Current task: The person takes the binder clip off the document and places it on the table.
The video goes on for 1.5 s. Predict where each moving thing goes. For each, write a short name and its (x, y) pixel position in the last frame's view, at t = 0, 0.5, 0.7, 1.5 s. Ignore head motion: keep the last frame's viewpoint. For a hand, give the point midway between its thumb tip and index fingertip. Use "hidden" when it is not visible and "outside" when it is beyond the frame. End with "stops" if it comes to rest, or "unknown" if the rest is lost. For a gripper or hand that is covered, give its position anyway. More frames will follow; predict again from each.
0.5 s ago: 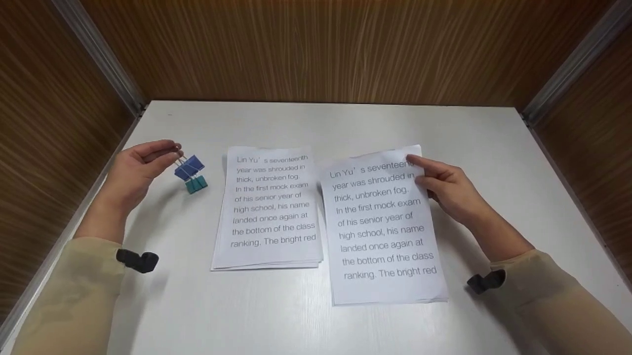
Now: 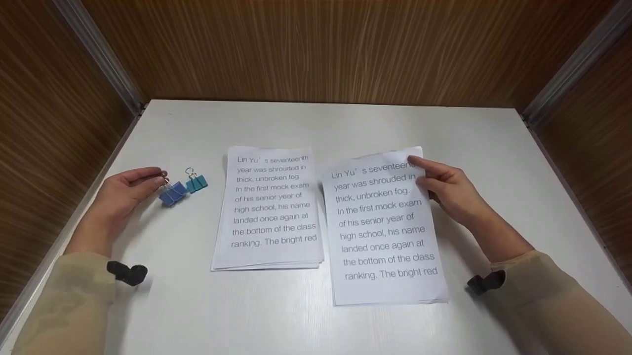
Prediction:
blue binder clip: (173, 194) (170, 200) (171, 200) (170, 221)
left hand: (170, 174) (170, 177) (168, 176) (197, 169)

